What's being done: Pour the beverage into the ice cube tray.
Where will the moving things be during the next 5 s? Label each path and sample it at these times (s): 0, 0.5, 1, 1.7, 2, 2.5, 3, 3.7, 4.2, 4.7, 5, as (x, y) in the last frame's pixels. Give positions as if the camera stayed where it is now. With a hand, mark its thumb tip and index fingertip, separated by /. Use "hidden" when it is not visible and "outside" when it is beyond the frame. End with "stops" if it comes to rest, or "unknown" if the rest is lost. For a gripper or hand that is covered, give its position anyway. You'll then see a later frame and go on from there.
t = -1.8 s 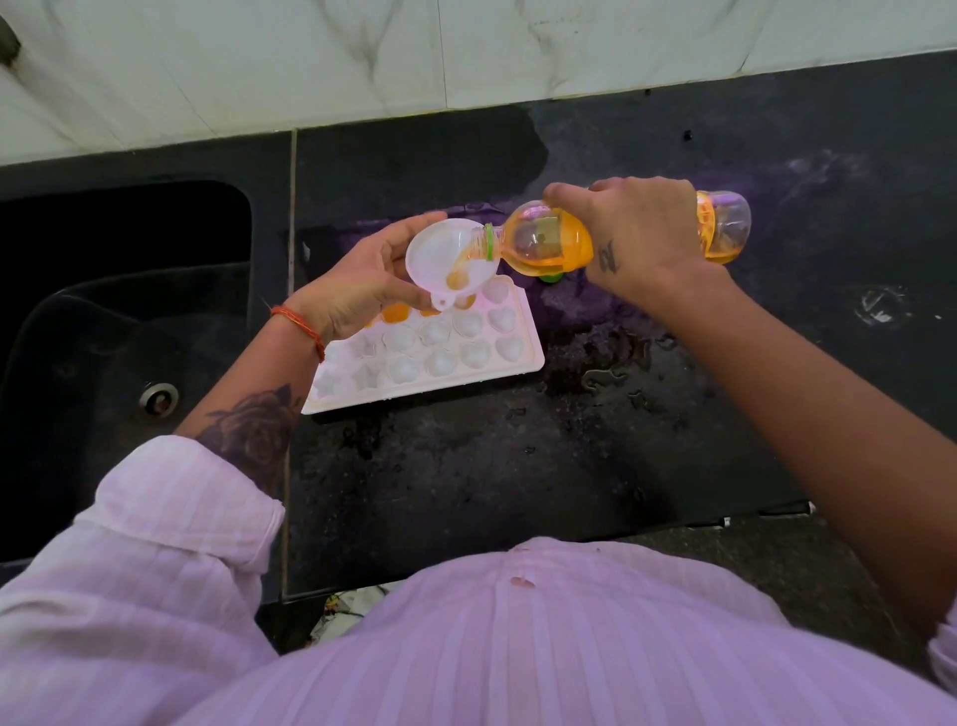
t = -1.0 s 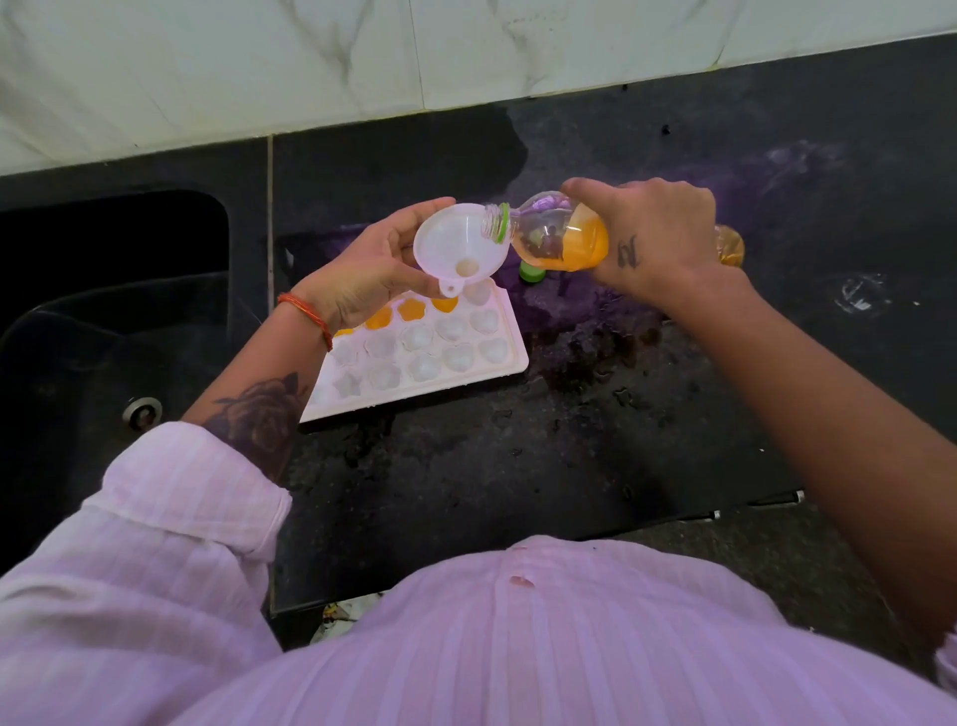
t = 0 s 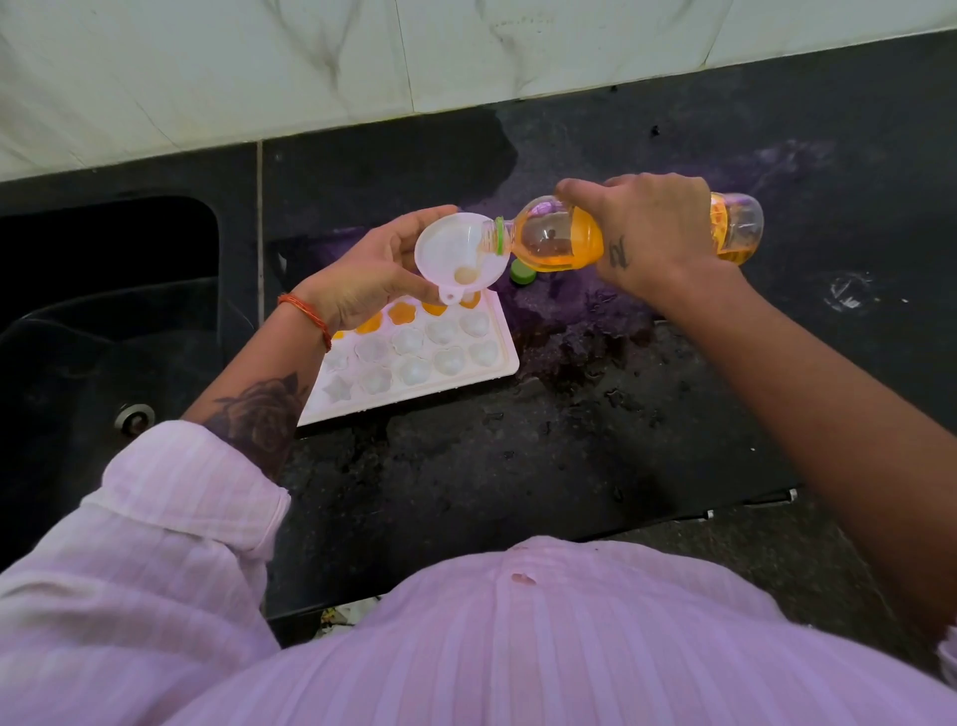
white plastic funnel: (462, 256) (454, 247) (462, 252) (460, 255) (461, 254) (419, 250) (250, 325) (268, 339) (259, 340) (252, 322) (287, 322)
clear plastic bottle of orange drink: (631, 232) (612, 228) (630, 225) (629, 224) (631, 223) (578, 231) (426, 280) (428, 294) (427, 283) (425, 289) (462, 289)
left hand: (445, 302)/(461, 222) (439, 296)/(450, 211) (447, 302)/(456, 218) (446, 303)/(451, 221) (448, 305)/(453, 220) (408, 310)/(407, 217) (257, 384)/(236, 290) (265, 393)/(256, 304) (261, 393)/(250, 304) (252, 376)/(240, 287) (283, 376)/(278, 286)
right hand: (589, 236)/(565, 180) (568, 232)/(559, 176) (591, 225)/(567, 176) (584, 228)/(561, 175) (582, 230)/(560, 175) (545, 251)/(526, 178) (420, 300)/(375, 225) (392, 301)/(353, 253) (384, 292)/(342, 243) (410, 314)/(365, 238) (435, 297)/(394, 234)

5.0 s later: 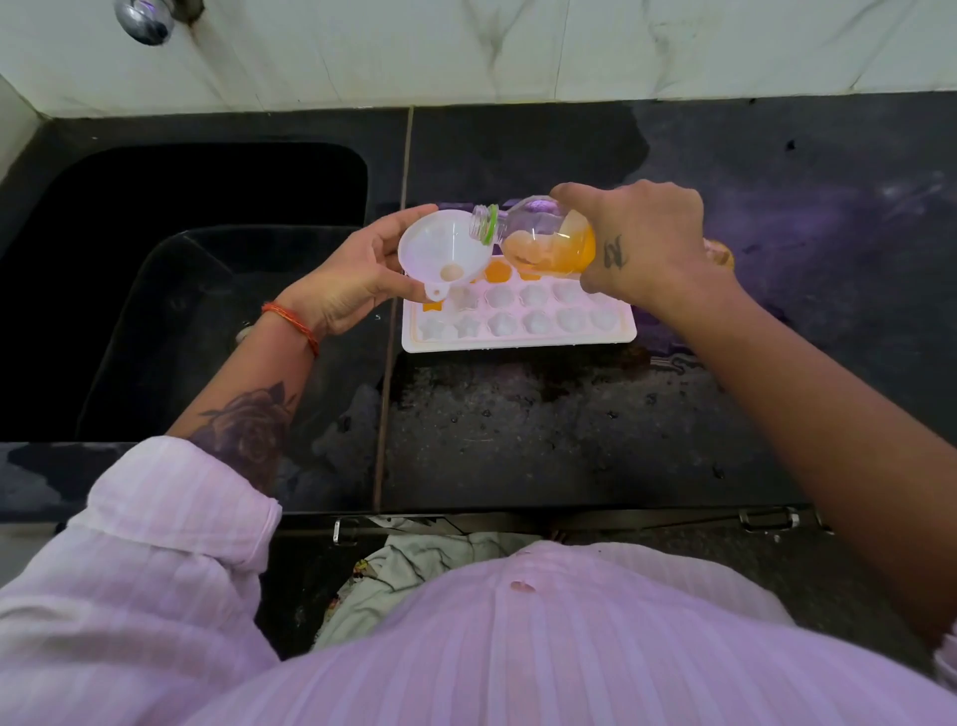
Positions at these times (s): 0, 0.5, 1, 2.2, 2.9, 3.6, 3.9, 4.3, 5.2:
white plastic funnel: (444, 253) (459, 259) (459, 257) (479, 250) (496, 256) (499, 246) (499, 254) (496, 251) (536, 258)
clear plastic bottle of orange drink: (610, 247) (628, 246) (631, 237) (643, 249) (668, 244) (671, 250) (674, 252) (669, 249) (713, 254)
left hand: (432, 300)/(442, 221) (447, 305)/(459, 226) (447, 303)/(461, 225) (464, 304)/(480, 218) (474, 304)/(495, 224) (478, 296)/(499, 215) (478, 302)/(498, 222) (475, 300)/(497, 219) (512, 304)/(537, 226)
right hand: (582, 251)/(559, 187) (590, 245)/(568, 196) (596, 232)/(568, 189) (613, 242)/(593, 197) (621, 240)/(603, 190) (630, 245)/(619, 196) (626, 245)/(616, 197) (616, 249)/(610, 196) (659, 248)/(648, 198)

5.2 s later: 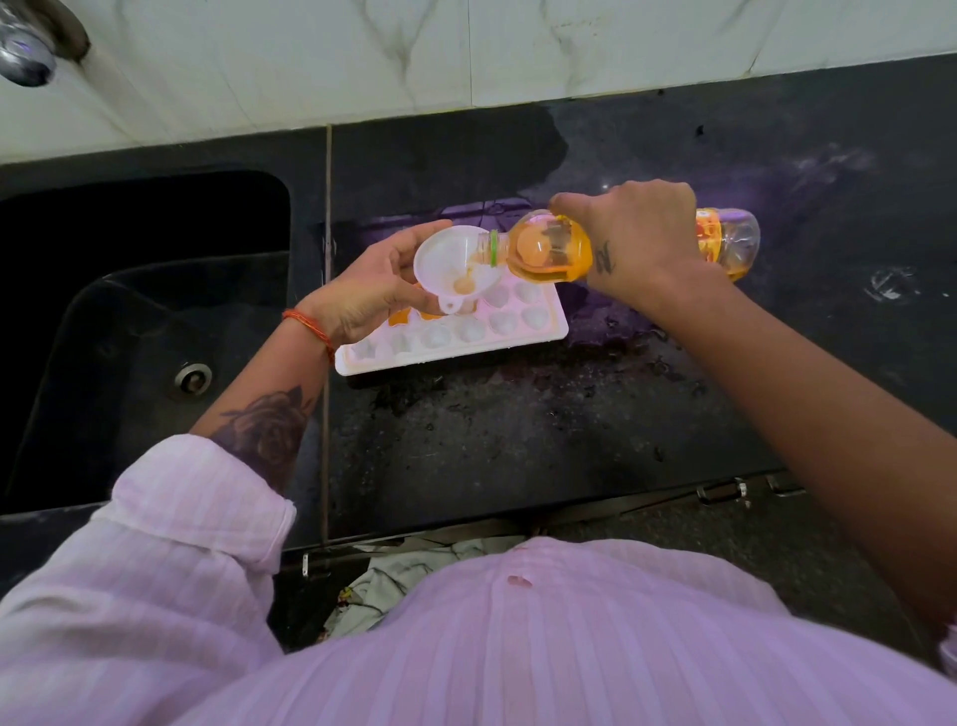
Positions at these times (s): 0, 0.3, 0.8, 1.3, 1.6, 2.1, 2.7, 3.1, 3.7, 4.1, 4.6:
white plastic funnel: (459, 266) (453, 264) (470, 251) (490, 255) (490, 256) (491, 254) (503, 244) (524, 246) stops
clear plastic bottle of orange drink: (625, 245) (616, 248) (626, 253) (660, 251) (662, 245) (664, 240) (662, 248) (699, 246) (709, 241) stops
left hand: (441, 314)/(457, 234) (438, 311)/(451, 232) (453, 301)/(470, 220) (471, 298)/(491, 224) (473, 298)/(492, 224) (473, 297)/(492, 222) (481, 290)/(503, 213) (503, 291)/(527, 214) stops
right hand: (574, 244)/(557, 197) (564, 242)/(556, 204) (595, 258)/(578, 200) (604, 250)/(598, 198) (614, 245)/(598, 194) (625, 234)/(603, 194) (609, 244)/(612, 196) (660, 234)/(645, 195) (672, 226)/(648, 191) stops

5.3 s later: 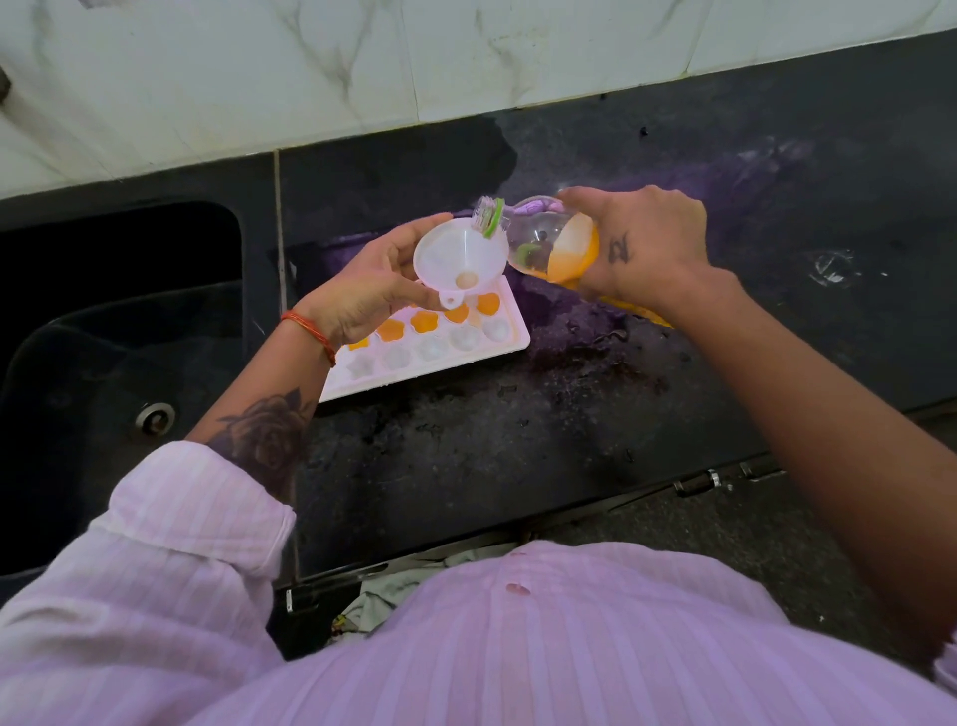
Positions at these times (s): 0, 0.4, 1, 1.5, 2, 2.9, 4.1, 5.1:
white plastic funnel: (461, 262) (350, 296) (291, 346) (296, 340) (295, 336) (294, 334) (339, 330) (347, 314)
clear plastic bottle of orange drink: (601, 257) (496, 285) (436, 304) (460, 289) (457, 283) (457, 283) (508, 283) (504, 289)
left hand: (442, 310)/(457, 230) (339, 355)/(342, 263) (292, 401)/(281, 310) (297, 387)/(288, 305) (294, 386)/(286, 302) (293, 386)/(287, 300) (328, 381)/(335, 298) (335, 366)/(341, 279)
right hand: (575, 272)/(557, 202) (475, 314)/(443, 222) (414, 327)/(367, 262) (426, 289)/(383, 255) (418, 280)/(379, 246) (414, 285)/(380, 249) (469, 282)/(433, 244) (486, 303)/(448, 240)

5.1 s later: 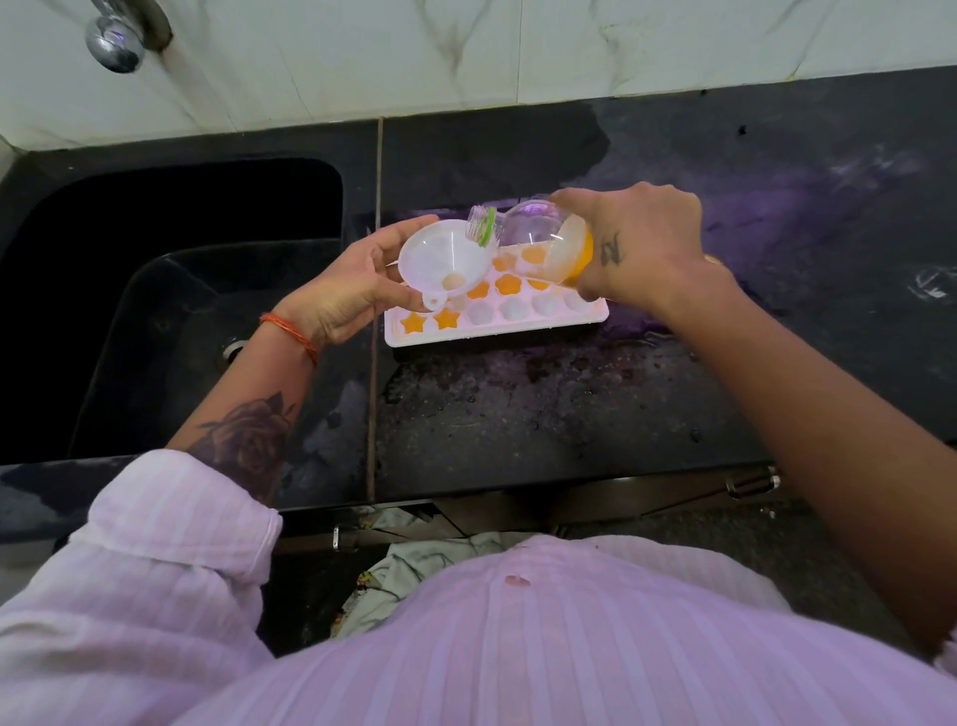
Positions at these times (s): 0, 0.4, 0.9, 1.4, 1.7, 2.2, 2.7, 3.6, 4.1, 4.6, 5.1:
white plastic funnel: (446, 263) (465, 275) (469, 273) (469, 270) (474, 260) (507, 271) (511, 270) (510, 266) (524, 259) (545, 265) (546, 262)
clear plastic bottle of orange drink: (598, 254) (633, 262) (643, 249) (637, 253) (629, 259) (677, 263) (687, 255) (683, 253) (694, 258) (726, 260) (728, 258)
left hand: (428, 310)/(445, 230) (445, 320)/(466, 245) (448, 319)/(470, 243) (449, 315)/(470, 239) (452, 308)/(472, 231) (484, 316)/(509, 239) (487, 315)/(514, 240) (487, 312)/(512, 237) (500, 305)/(528, 229) (518, 309)/(550, 234) (521, 304)/(550, 234)
right hand: (578, 266)/(551, 203) (599, 252)/(571, 210) (606, 237)/(575, 196) (600, 238)/(573, 200) (595, 262)/(574, 204) (636, 249)/(616, 208) (650, 244)/(625, 206) (644, 239)/(619, 203) (644, 248)/(632, 205) (694, 244)/(668, 212) (690, 245)/(663, 208)

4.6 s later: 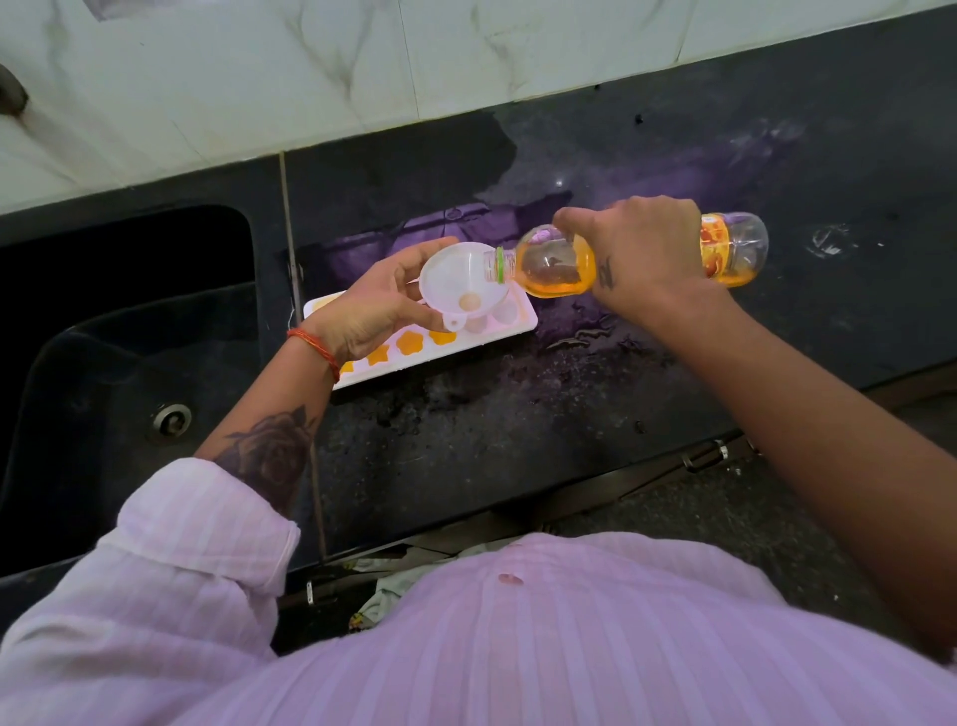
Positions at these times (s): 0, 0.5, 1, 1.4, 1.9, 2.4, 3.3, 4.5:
white plastic funnel: (464, 284) (464, 282) (474, 269) (497, 270) (499, 273) (503, 271) (490, 254) (350, 203)
clear plastic bottle of orange drink: (634, 254) (635, 253) (642, 260) (669, 259) (678, 246) (681, 243) (623, 248) (449, 146)
left hand: (445, 333)/(463, 253) (447, 328)/(464, 252) (455, 316)/(473, 240) (478, 316)/(496, 241) (479, 319)/(499, 244) (481, 317)/(503, 240) (473, 300)/(490, 225) (365, 232)/(347, 154)
right hand: (601, 244)/(572, 216) (598, 245)/(566, 213) (590, 255)/(580, 210) (623, 247)/(604, 211) (630, 237)/(612, 203) (634, 234)/(615, 202) (607, 271)/(587, 187) (421, 171)/(450, 91)

